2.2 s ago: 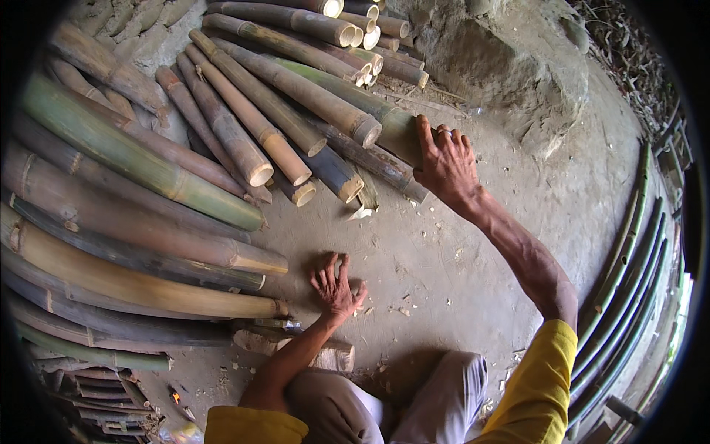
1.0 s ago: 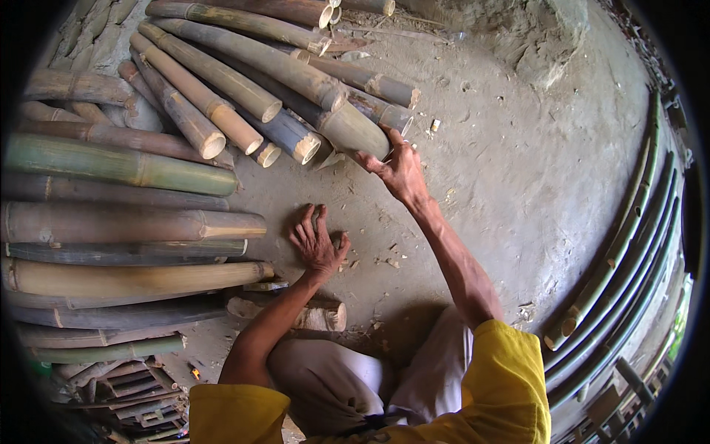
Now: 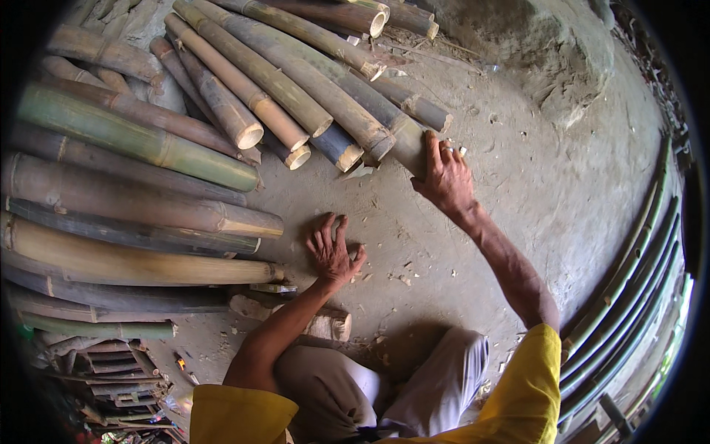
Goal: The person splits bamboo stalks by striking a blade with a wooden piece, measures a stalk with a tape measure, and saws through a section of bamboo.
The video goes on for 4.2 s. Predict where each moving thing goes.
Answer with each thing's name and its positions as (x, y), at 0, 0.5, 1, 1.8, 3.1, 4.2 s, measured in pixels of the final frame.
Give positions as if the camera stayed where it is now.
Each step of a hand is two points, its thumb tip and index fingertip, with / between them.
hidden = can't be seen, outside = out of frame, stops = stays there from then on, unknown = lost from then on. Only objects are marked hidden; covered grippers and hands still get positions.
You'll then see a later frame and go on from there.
thick bamboo pole with dark band and splintered end: (364, 98) (372, 112) (372, 112) (414, 164) outside outside
grey-brown bamboo pole: (316, 84) (314, 80) (241, 21) (241, 21) hidden hidden
left hand: (359, 248)/(343, 219) (363, 250)/(345, 220) (363, 250)/(345, 220) (361, 246)/(345, 217) (472, 405)/(469, 399) outside
right hand: (419, 180)/(431, 132) (344, 138)/(372, 134) (306, 84)/(313, 54) (499, 316)/(517, 268) outside outside

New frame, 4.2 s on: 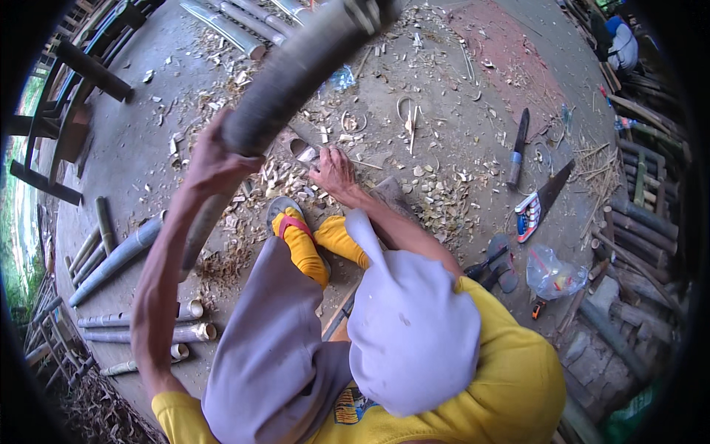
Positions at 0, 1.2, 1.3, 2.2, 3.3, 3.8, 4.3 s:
thick bamboo pole with dark band and splintered end: (257, 122) (321, 165) (319, 164) (268, 178) (268, 199) stops
yellow and black tape measure: (537, 310) (537, 310) (537, 310) (531, 308) (418, 195) (277, 244) (291, 207)
rough wooden support block: (311, 157) (413, 159) (413, 159) (413, 159) hidden hidden hidden
left hand: (253, 163)/(237, 119) (391, 385)/(417, 359) (384, 375)/(408, 348) (289, 304)/(269, 280) (308, 224)/(304, 204) (283, 241)/(284, 236) (165, 290)/(166, 286)
right hand: (306, 172)/(317, 153) (465, 283)/(470, 276) (451, 294)/(458, 287) (522, 311)/(537, 308) (415, 203)/(418, 176) (290, 247)/(294, 220) (290, 223)/(291, 194)

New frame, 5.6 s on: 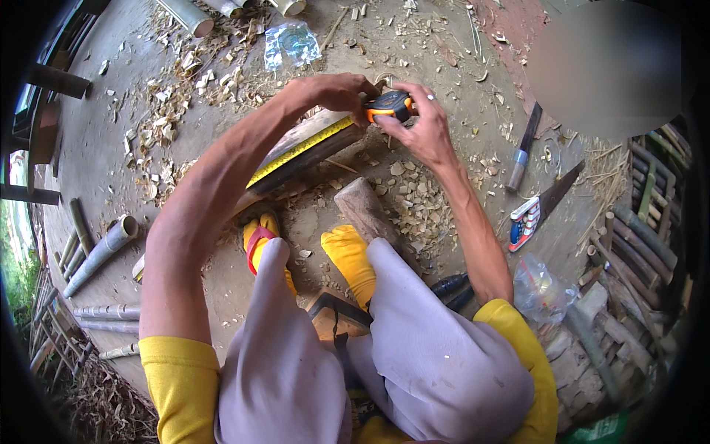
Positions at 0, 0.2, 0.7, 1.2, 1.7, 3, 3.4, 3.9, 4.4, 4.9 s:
thick bamboo pole with dark band and splintered end: (266, 172) (276, 158) (264, 165) (262, 176) (266, 175) (264, 173) (274, 172) (250, 190) (250, 190) (253, 180)
yellow and black tape measure: (390, 107) (381, 106) (367, 98) (384, 108) (391, 107) (383, 107) (370, 102) (357, 159) (383, 238) (445, 202)
small black-handled knife: (461, 296) (465, 293) (474, 284) (491, 290) (359, 169) (393, 200) (478, 284) (478, 290) (477, 311) (477, 311)
left hand: (365, 131)/(381, 99) (363, 126)/(373, 95) (339, 113)/(341, 98) (361, 123)/(363, 112) (366, 123)/(367, 115) (358, 123)/(361, 114) (338, 109)/(336, 94) (338, 183)/(335, 181) (352, 237)/(342, 236) (261, 208)/(236, 161)
right hand: (395, 117)/(410, 93) (455, 166)/(466, 156) (463, 288)/(476, 288) (474, 289)/(485, 287) (364, 190)/(366, 171) (393, 221)/(398, 209) (461, 290)/(478, 285) (464, 286)/(483, 282) (384, 249)/(384, 226) (435, 210)/(449, 191)

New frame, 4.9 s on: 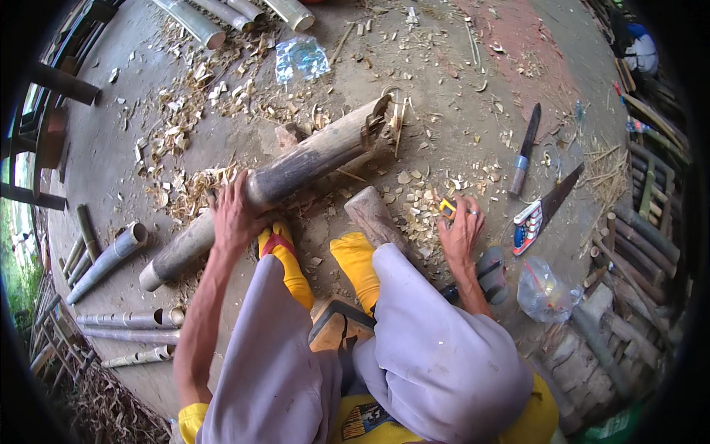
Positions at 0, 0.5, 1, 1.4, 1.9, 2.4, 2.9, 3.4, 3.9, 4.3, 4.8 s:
thick bamboo pole with dark band and splintered end: (264, 189) (242, 181) (241, 184) (241, 187) (236, 194) (236, 196) (242, 186) (235, 189) (236, 188) (229, 193) (233, 183)
yellow and black tape measure: (448, 209) (502, 216) stops
short wooden log mallet: (375, 222) (375, 222) (375, 217) (430, 175) (462, 84) stops
hand saw with white handle: (545, 211) (545, 211) (545, 211) (545, 211) (545, 204) (575, 203) (422, 184) (377, 228) (382, 224) (365, 183) (340, 153)
rough wooden support block: (292, 141) (292, 140) (270, 130) stops
left hand: (270, 218)/(246, 172) (238, 213)/(236, 174) (265, 201)/(249, 151) (248, 196)/(245, 152) (310, 161)/(292, 117) (317, 159)/(311, 114) (320, 130)/(301, 115) (322, 132)/(301, 119) (325, 130)/(303, 118) (330, 128)/(309, 117) (286, 173)/(268, 139)
right hand: (438, 216)/(451, 196) (298, 183)/(310, 160) (372, 228)/(384, 189) (416, 162)/(456, 140) (515, 219)/(527, 203) (558, 218)/(575, 218) (438, 265)/(454, 240) (406, 301)/(416, 272) (412, 305)/(421, 281) (387, 248)/(388, 229) (377, 219)/(377, 188)

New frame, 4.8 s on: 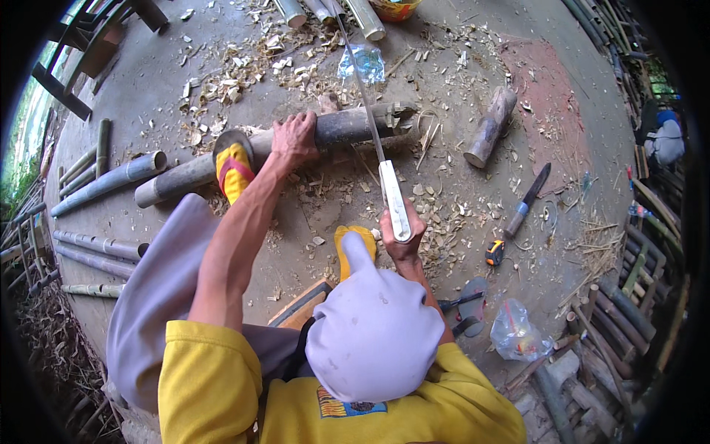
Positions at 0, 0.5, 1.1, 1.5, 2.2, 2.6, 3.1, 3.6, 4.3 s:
thick bamboo pole with dark band and splintered end: (272, 142) (262, 157) (268, 162) (272, 159) (270, 159) (268, 159) (267, 157) (264, 156) (265, 152)
hand saw with white handle: (377, 144) (361, 139) (379, 201) (360, 143) (384, 212) (386, 227) (382, 210) (372, 191) (359, 154)
left hand: (316, 155)/(310, 121) (337, 154)/(321, 110) (338, 160)/(331, 125) (337, 149)/(333, 122) (343, 153)/(334, 120) (341, 148)/(332, 123) (337, 150)/(332, 120) stops
right hand: (388, 214)/(396, 186) (383, 206)/(386, 184) (398, 267)/(403, 248) (375, 215)/(382, 190) (402, 291)/(409, 270) (408, 317)/(416, 297) (407, 295)/(412, 274) (397, 266)/(402, 244) (375, 234)/(382, 213)

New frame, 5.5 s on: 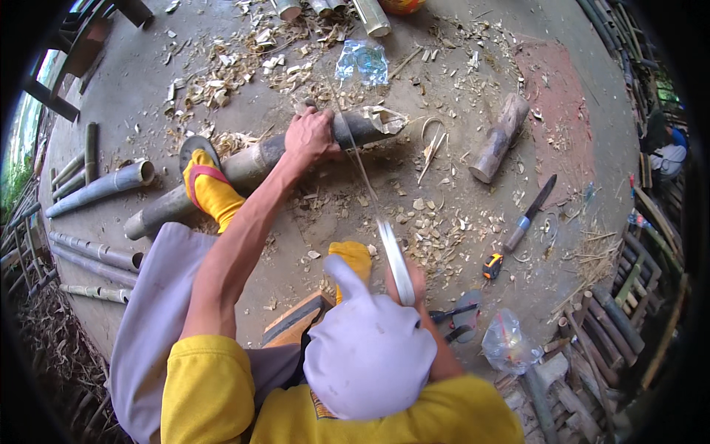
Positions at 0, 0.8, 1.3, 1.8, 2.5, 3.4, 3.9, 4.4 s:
thick bamboo pole with dark band and splintered end: (261, 160) (256, 159) (259, 158) (262, 155) (270, 179) (268, 180) (270, 184) (264, 159)
hand saw with white handle: (372, 198) (381, 228) (383, 239) (382, 234) (362, 181) (374, 229) (364, 190) (388, 246)
left hand: (333, 149)/(328, 118) (334, 150)/(326, 117) (332, 148)/(326, 115) (335, 149)/(325, 115) (342, 180)/(339, 150) (343, 181)/(338, 147) (344, 184)/(339, 151) (334, 154)/(324, 122)
right hand: (386, 261)/(391, 241) (397, 286)/(404, 269) (397, 309)/(408, 292) (394, 305)/(407, 287) (368, 238)/(379, 217) (388, 295)/(397, 276) (374, 253)/(382, 232) (403, 348)/(413, 332)

